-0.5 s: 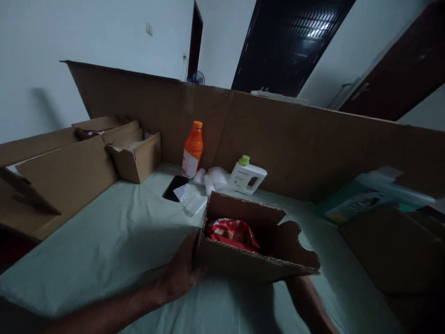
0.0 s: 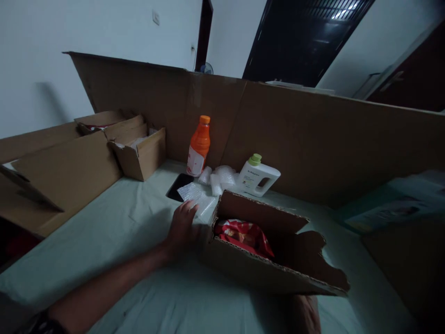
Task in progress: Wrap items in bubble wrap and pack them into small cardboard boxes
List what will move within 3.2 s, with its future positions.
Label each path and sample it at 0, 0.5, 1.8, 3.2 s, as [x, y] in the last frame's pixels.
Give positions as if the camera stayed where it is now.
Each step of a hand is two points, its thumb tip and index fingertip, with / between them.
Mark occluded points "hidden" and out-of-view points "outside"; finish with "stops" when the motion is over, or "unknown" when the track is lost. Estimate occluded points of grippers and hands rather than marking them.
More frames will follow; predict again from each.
open cardboard box with red packet: [268, 249] [264, 248] [248, 211] [246, 210]
bubble wrap sheet: [197, 198] [189, 227] [206, 315] [224, 290]
left hand: [195, 227]/[198, 208] [173, 245]/[181, 247] [207, 222]/[212, 206] [204, 308]/[217, 279]
right hand: [284, 273]/[285, 257] [286, 274]/[280, 262] [256, 239]/[258, 231] outside

